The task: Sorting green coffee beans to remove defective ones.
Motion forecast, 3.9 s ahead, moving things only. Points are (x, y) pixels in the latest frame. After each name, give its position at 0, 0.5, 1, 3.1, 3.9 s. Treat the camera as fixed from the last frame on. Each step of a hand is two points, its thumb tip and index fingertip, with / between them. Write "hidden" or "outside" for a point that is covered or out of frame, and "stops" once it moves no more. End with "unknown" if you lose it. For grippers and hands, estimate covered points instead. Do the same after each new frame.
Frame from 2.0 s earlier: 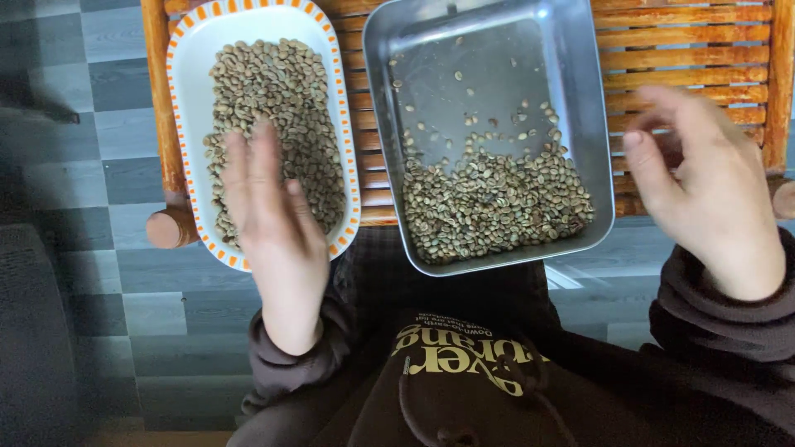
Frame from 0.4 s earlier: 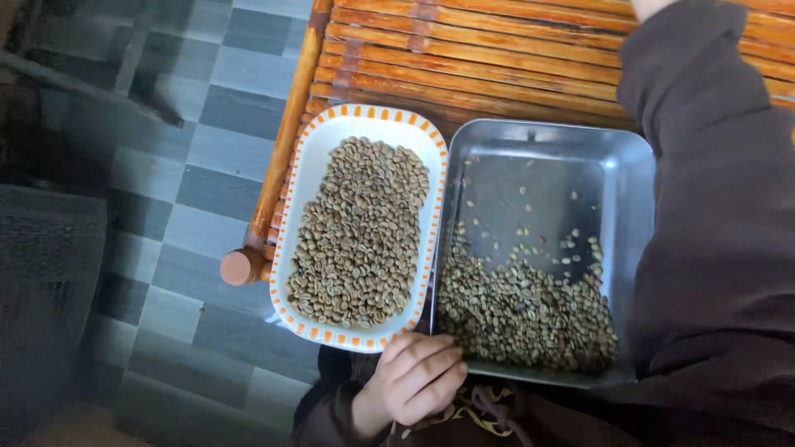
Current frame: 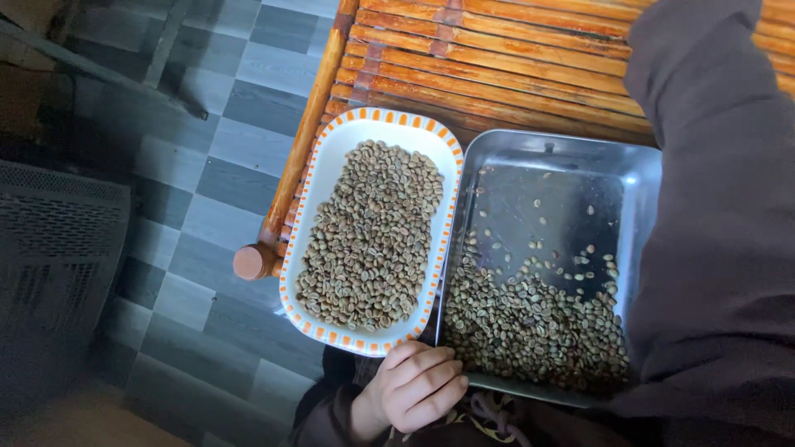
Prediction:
left hand: (461, 387)/(467, 378) (467, 397)/(467, 398) (459, 423)/(460, 431) (459, 415)/(462, 414) (489, 338)/(487, 336)

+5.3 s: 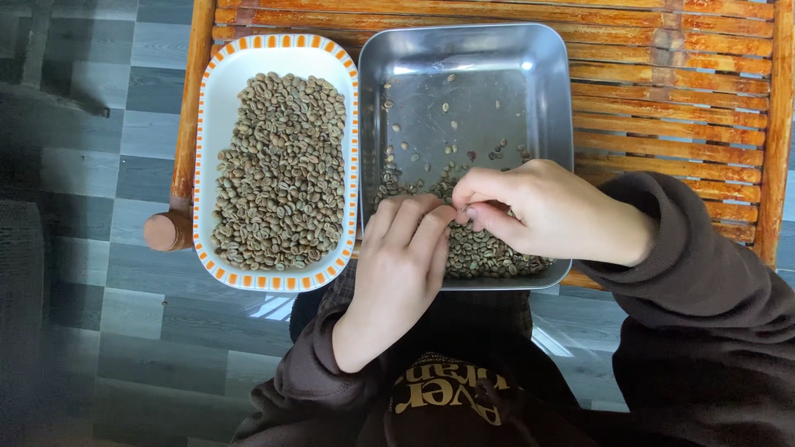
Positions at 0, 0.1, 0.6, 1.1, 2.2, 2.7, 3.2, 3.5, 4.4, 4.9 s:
left hand: (444, 224)/(457, 213) (449, 224)/(458, 216) (449, 225)/(465, 220) (346, 205)/(346, 206) (454, 249)/(452, 233) (442, 243)/(446, 237) (433, 236)/(431, 225) (325, 204)/(329, 198) (426, 242)/(421, 230) (435, 225)/(439, 209)
right hand: (473, 211)/(464, 215) (471, 212)/(458, 214) (462, 227)/(458, 224) (493, 180)/(491, 175) (511, 220)/(488, 211) (501, 226)/(492, 227) (485, 245)/(488, 243) (466, 227)/(457, 235) (472, 203)/(461, 211) (489, 174)/(473, 173)

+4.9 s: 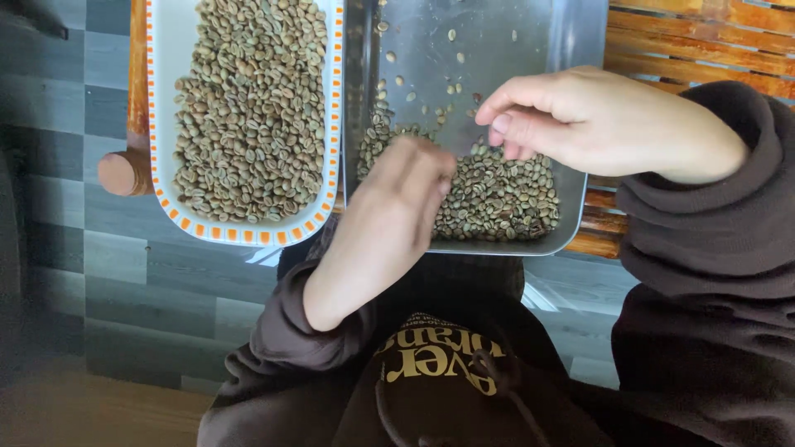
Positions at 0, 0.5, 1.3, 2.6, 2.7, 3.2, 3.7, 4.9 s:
left hand: (439, 183)/(445, 164) (350, 146)/(397, 121) (370, 168)/(365, 132) (407, 178)/(432, 153) (403, 181)/(431, 158) (396, 179)/(420, 156) (461, 186)/(464, 177) (460, 181)/(462, 170)
right hand: (506, 122)/(486, 120) (549, 96)/(503, 68) (483, 169)/(460, 174) (493, 165)/(486, 171) (494, 164)/(485, 168) (492, 163)/(493, 170) (518, 156)/(513, 160) (537, 104)/(525, 121)

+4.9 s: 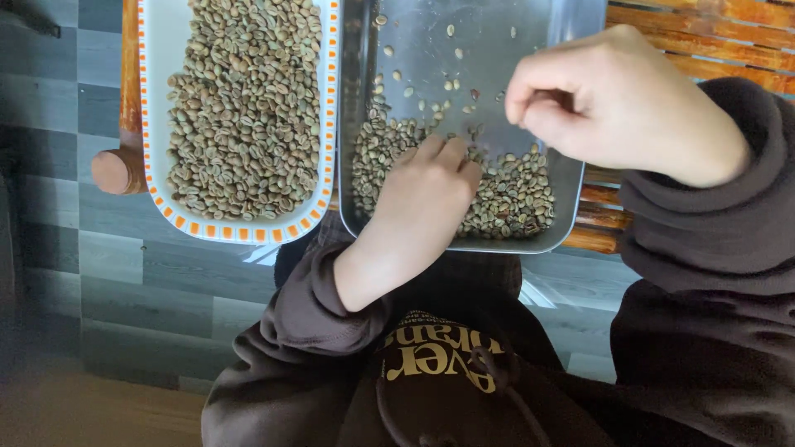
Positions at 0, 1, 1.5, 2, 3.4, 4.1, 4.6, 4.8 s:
left hand: (460, 183)/(461, 172) (442, 178)/(442, 170) (448, 169)/(452, 164) (418, 144)/(440, 113) (420, 199)/(428, 192) (468, 210)/(471, 195) (411, 186)/(420, 175) (471, 184)/(482, 164)
right hand: (535, 106)/(523, 123) (494, 166)/(499, 164) (508, 154)/(516, 156) (537, 165)/(523, 169) (479, 201)/(483, 204) (505, 159)/(501, 159) (501, 127)/(488, 149) (516, 128)/(500, 134)

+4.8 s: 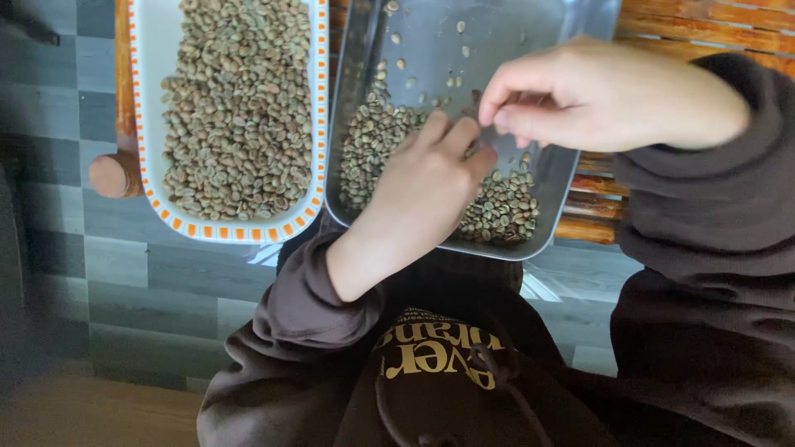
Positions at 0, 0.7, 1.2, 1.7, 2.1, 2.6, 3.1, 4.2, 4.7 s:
rectangular metal tray: (467, 92) (501, 73) stops
left hand: (470, 177)/(479, 155) (458, 160)/(460, 152) (459, 147)/(459, 139) (428, 171)/(442, 146) (277, 172)/(285, 166) (354, 179)/(351, 164) (444, 190)/(455, 171) (399, 165)/(405, 164) (366, 163)/(381, 161)
right hand: (512, 116)/(496, 123) (602, 269)/(592, 256) (555, 253)/(560, 249) (560, 191)/(543, 177) (496, 107)/(470, 88) (531, 156)/(491, 146) (476, 192)/(474, 181) (471, 174)/(465, 168) (459, 171)/(450, 172)

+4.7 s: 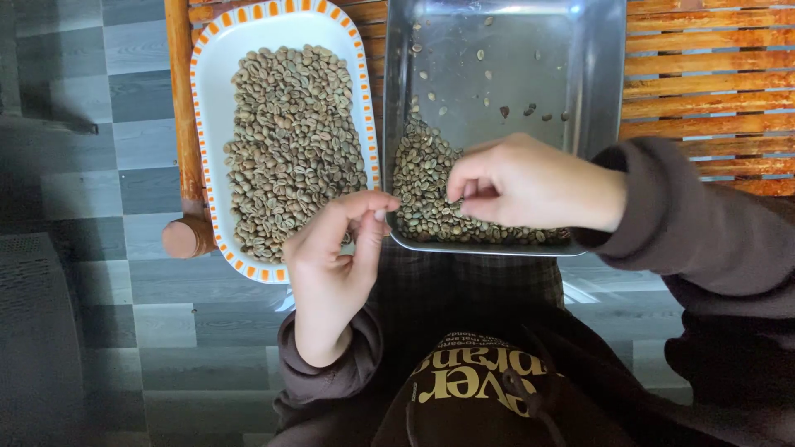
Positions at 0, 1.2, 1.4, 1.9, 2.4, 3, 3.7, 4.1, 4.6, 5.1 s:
left hand: (379, 202)/(392, 199) (402, 245)/(410, 238) (405, 256)/(413, 237) (429, 281)/(436, 254) (420, 284)/(433, 258) (420, 279)/(435, 256) (469, 213)/(468, 192) (463, 208)/(469, 196) (399, 190)/(426, 179) (463, 209)/(458, 201)
right hand: (466, 200)/(457, 201) (461, 195)/(456, 200) (473, 176)/(453, 194) (453, 187)/(443, 190) (459, 40)/(428, 26) (461, 185)/(423, 199) (508, 208)/(496, 197) (512, 202)/(502, 193) (487, 208)/(482, 206) (531, 195)/(508, 192)

